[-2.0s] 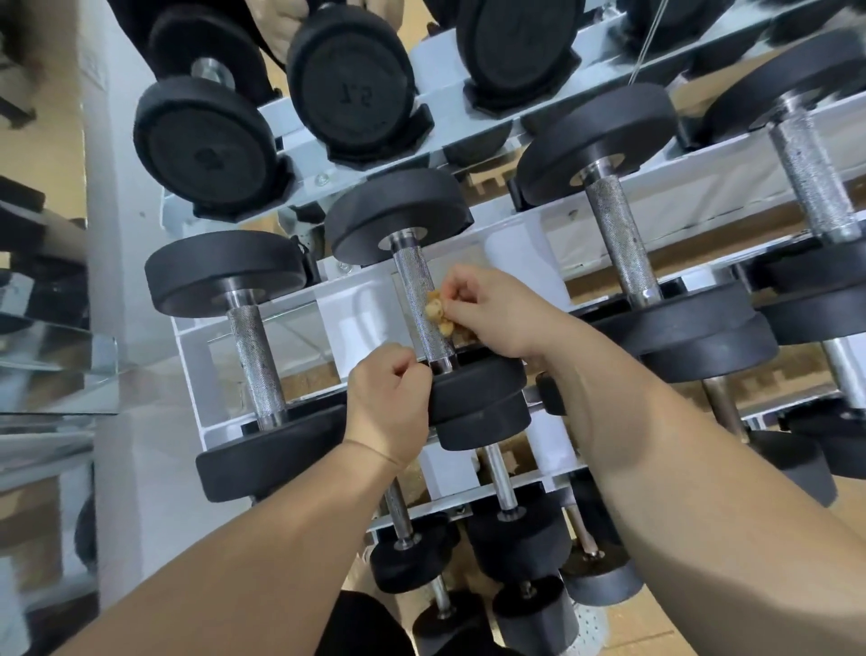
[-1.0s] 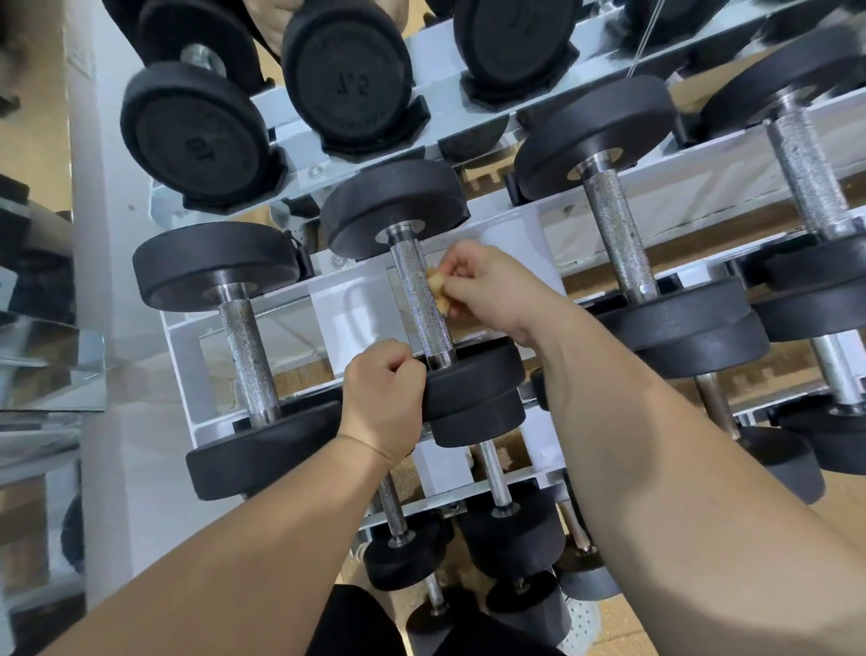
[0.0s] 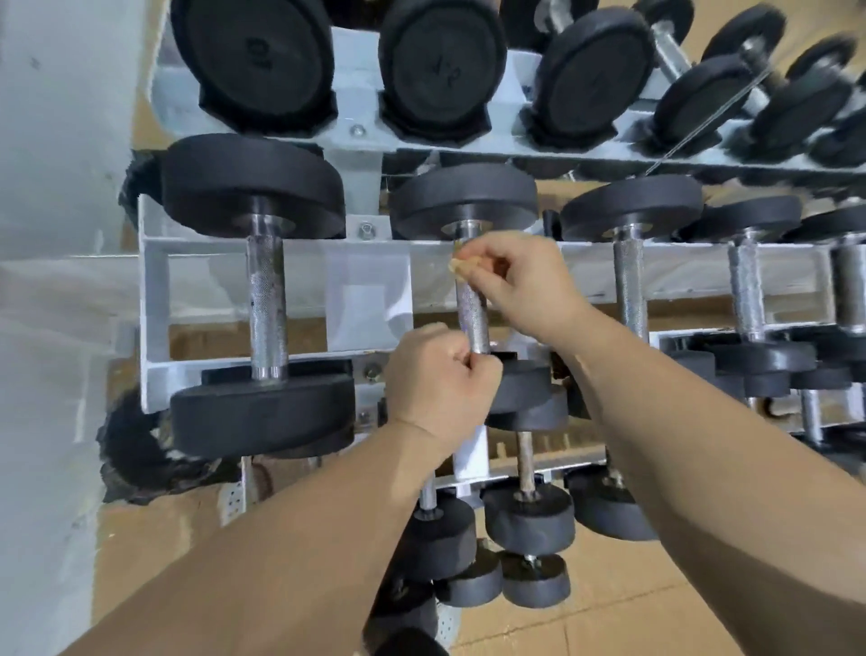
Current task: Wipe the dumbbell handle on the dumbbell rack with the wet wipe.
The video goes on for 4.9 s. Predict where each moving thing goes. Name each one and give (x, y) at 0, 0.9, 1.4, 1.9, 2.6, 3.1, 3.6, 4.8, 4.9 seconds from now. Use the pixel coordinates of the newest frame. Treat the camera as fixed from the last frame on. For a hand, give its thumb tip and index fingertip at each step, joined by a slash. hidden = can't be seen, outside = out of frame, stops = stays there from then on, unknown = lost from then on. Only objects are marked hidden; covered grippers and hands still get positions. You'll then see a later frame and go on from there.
crumpled yellow-stained wet wipe: (457, 266) (454, 310) (454, 279) (447, 254) (460, 331) (467, 270) (472, 256) (477, 325) (476, 319)
left hand: (474, 354)/(444, 378) (468, 346)/(451, 378) (463, 386)/(454, 375) (467, 385)/(457, 380) (454, 380)/(454, 383) (534, 351)/(478, 363) (520, 362)/(461, 379) (506, 361)/(447, 378) (505, 361)/(448, 378)
right hand: (459, 263)/(458, 259) (466, 313)/(466, 317) (456, 285)/(456, 285) (449, 255)/(446, 255) (469, 337)/(468, 337) (473, 276)/(477, 280) (480, 262)/(481, 263) (477, 322)/(482, 326) (476, 315)/(483, 318)

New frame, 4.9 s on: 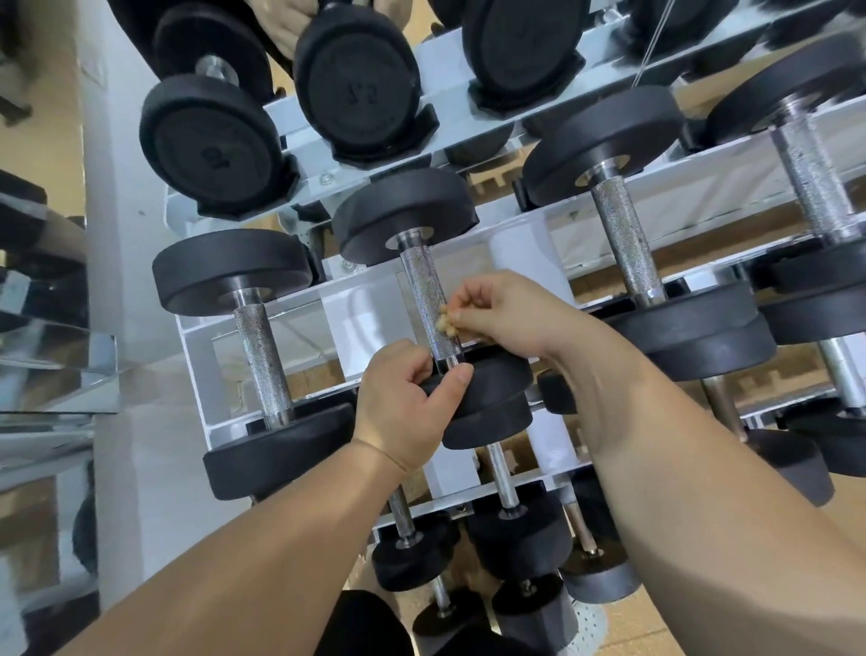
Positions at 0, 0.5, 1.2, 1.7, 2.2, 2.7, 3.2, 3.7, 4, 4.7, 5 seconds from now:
crumpled yellow-stained wet wipe: (447, 322) (430, 308) (402, 281) (471, 290) (254, 419) (172, 413) (216, 403) (224, 327) (256, 337) (265, 373) (262, 340)
left hand: (462, 361)/(416, 390) (462, 362)/(417, 390) (470, 361)/(422, 388) (482, 352)/(433, 389) (247, 415)/(252, 412) (175, 426)/(173, 391) (205, 419)/(207, 407) (213, 346)/(220, 356) (243, 377)/(261, 369) (243, 391)/(247, 398) (239, 338)/(267, 324)
right hand: (447, 317)/(451, 319) (430, 304)/(438, 304) (398, 273)/(400, 274) (475, 280)/(476, 291) (251, 424)/(256, 423) (163, 431)/(192, 396) (232, 371)/(242, 390) (273, 380)/(277, 408) (262, 385)/(274, 409) (271, 397)/(274, 415) (275, 399)/(280, 418)

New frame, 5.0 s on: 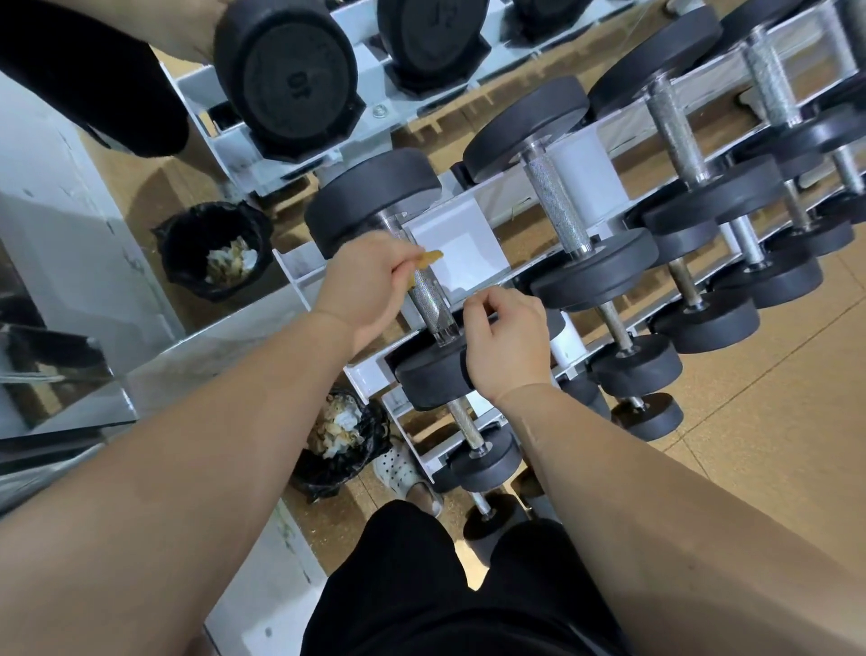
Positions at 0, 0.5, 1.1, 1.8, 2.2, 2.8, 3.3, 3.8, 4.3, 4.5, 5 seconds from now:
crumpled yellow-stained wet wipe: (425, 261) (418, 244) (426, 256) (447, 297) (451, 298) (428, 249) (430, 269) (400, 260) (383, 253) (422, 302) (428, 311)
left hand: (405, 263)/(422, 247) (400, 245)/(405, 252) (407, 261)/(413, 260) (413, 302)/(438, 293) (409, 317)/(434, 309) (420, 245)/(420, 243) (409, 269)/(422, 262) (381, 266)/(397, 260) (388, 272)/(385, 277) (412, 312)/(407, 321) (415, 319)/(417, 320)
right hand: (483, 300)/(470, 324) (480, 301)/(472, 326) (481, 301)/(469, 325) (479, 297)/(473, 325) (479, 300)/(470, 324) (479, 302)/(472, 326) (479, 301)/(469, 324) (475, 304)/(475, 330) (472, 302)/(477, 333) (475, 303)/(479, 333) (447, 310)/(442, 277)

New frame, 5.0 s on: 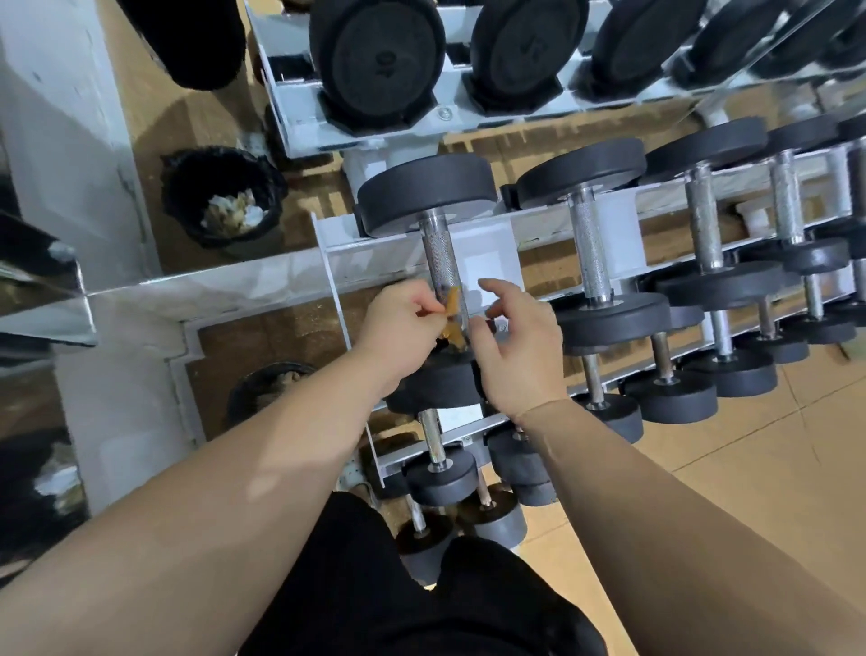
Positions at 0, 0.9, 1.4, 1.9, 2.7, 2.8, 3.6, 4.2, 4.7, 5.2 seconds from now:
crumpled yellow-stained wet wipe: (452, 315) (429, 278) (426, 308) (430, 303) (431, 295) (444, 331) (451, 251) (464, 295) (463, 307) (460, 310)
left hand: (436, 319)/(440, 321) (431, 346)/(425, 360) (431, 345)/(424, 358) (435, 345)/(425, 368) (441, 342)/(429, 373) (439, 342)/(424, 373) (470, 312)/(460, 343) (472, 339)/(453, 354) (466, 344)/(449, 357) (463, 344)/(447, 357)
right hand: (476, 319)/(476, 286) (445, 284)/(425, 274) (430, 306)/(439, 307) (431, 300)/(445, 303) (436, 288)/(442, 292) (452, 329)/(452, 327) (457, 249)/(467, 253) (461, 299)/(478, 300) (457, 309)/(472, 311) (458, 305)/(466, 308)

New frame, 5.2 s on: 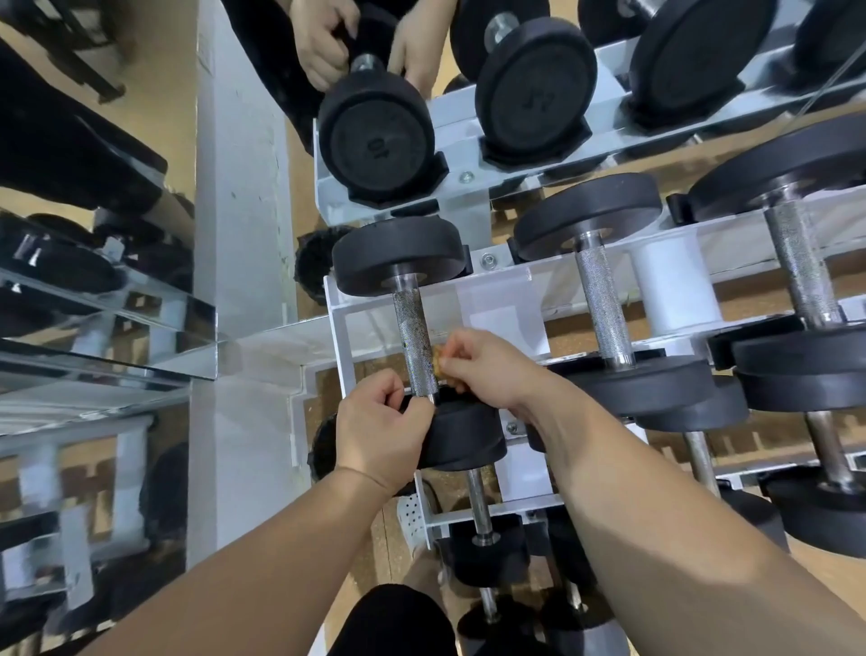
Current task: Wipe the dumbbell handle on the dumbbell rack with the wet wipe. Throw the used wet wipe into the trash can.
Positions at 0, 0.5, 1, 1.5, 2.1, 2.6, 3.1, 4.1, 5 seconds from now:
crumpled yellow-stained wet wipe: (440, 365) (428, 366) (425, 374) (401, 361) (405, 366) (372, 371) (227, 456) hidden hidden
left hand: (415, 401)/(387, 413) (415, 401)/(389, 414) (417, 401)/(388, 414) (427, 397)/(397, 415) (408, 401)/(391, 417) (331, 414)/(333, 406) (221, 454)/(231, 453) outside outside
right hand: (440, 360)/(444, 363) (430, 366)/(436, 367) (427, 377)/(439, 377) (413, 366)/(413, 364) (414, 364)/(418, 369) (375, 365)/(378, 373) (224, 455)/(216, 430) outside unknown

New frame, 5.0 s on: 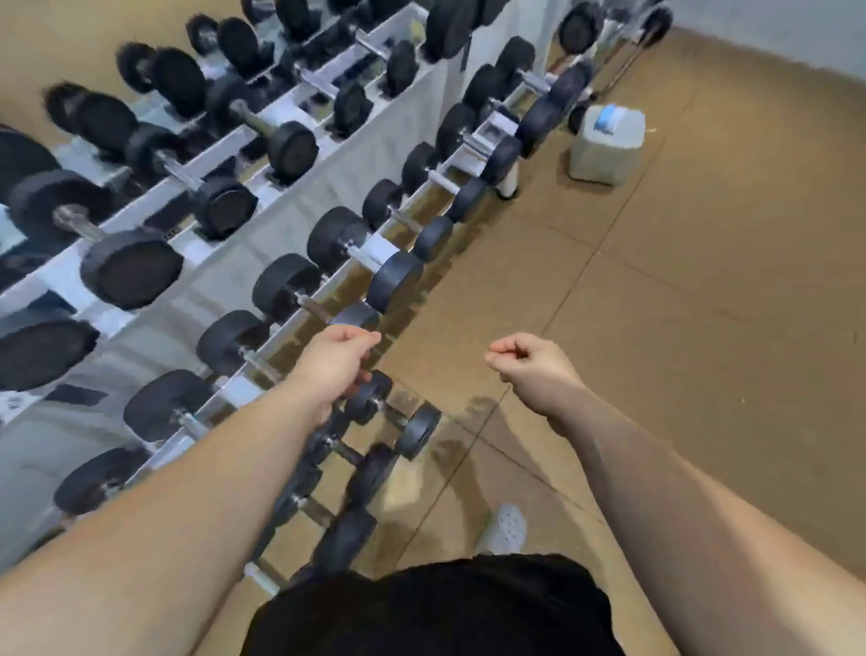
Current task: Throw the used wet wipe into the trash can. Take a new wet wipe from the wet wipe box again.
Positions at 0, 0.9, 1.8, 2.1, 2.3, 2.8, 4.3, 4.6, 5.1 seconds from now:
left hand: (378, 332)/(375, 342) (650, 66)/(644, 80) outside (651, 6)/(647, 16) (644, 27)/(640, 35) (622, 89)/(618, 92) (594, 113)/(595, 110) (598, 112)/(597, 111) (611, 120)/(606, 121)
right hand: (485, 356)/(488, 355) (751, 75)/(746, 84) outside outside/(693, 3) (677, 17)/(677, 21) (636, 81)/(635, 84) (614, 115)/(609, 115) stops

